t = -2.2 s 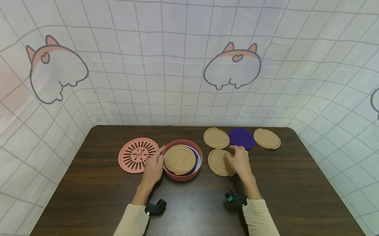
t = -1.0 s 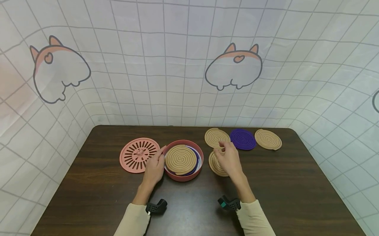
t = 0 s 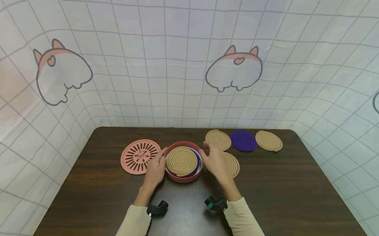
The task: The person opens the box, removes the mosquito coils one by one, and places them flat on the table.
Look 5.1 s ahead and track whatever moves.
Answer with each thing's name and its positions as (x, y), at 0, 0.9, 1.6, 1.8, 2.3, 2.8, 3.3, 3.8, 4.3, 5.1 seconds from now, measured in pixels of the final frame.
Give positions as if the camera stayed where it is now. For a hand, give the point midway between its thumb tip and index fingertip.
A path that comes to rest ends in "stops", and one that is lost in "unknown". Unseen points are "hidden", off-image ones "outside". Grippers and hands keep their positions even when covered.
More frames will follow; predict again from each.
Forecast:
right hand: (201, 145) (190, 152) (188, 156) (187, 156) (187, 155) (187, 153) (188, 152) (189, 154) stops

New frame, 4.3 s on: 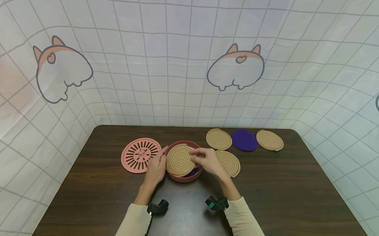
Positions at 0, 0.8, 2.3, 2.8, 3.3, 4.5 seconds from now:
tan mosquito coil: (181, 160) (181, 160) (188, 156) (197, 154) (204, 153) (227, 149)
right hand: (189, 154) (189, 155) (198, 152) (206, 151) (213, 150) (236, 147)

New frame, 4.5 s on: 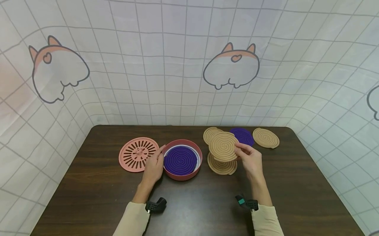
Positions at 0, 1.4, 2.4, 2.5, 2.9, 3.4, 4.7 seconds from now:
tan mosquito coil: (224, 147) (244, 151) (251, 157) (251, 157) (251, 159) stops
right hand: (232, 145) (252, 150) (258, 155) (258, 156) (257, 158) (257, 159) (261, 159)

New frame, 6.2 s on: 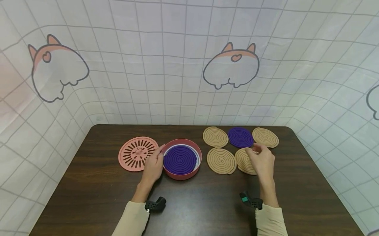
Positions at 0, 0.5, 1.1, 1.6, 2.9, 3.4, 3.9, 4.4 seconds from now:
right hand: (248, 145) (243, 142) (230, 139) (217, 139) (190, 145) (184, 149) stops

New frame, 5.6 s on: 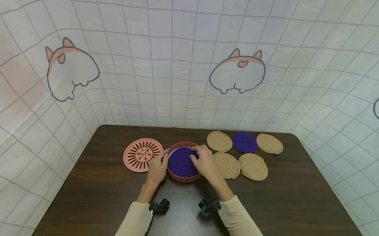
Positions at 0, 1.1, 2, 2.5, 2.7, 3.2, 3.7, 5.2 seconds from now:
purple mosquito coil: (184, 162) (184, 162) (187, 160) (192, 159) (195, 158) (203, 156) (214, 151) (247, 147)
right hand: (190, 151) (191, 156) (197, 155) (202, 154) (204, 153) (212, 152) (223, 148) (254, 147)

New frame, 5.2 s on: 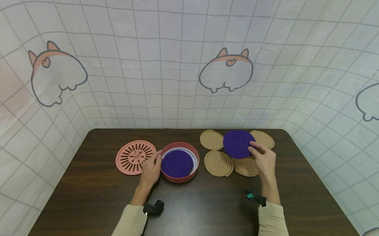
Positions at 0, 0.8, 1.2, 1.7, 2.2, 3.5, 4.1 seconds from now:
purple mosquito coil: (239, 144) (253, 146) (258, 148) (264, 152) (269, 155) (273, 161) (272, 161)
right hand: (246, 144) (259, 147) (263, 149) (271, 152) (274, 156) (278, 162) (280, 163)

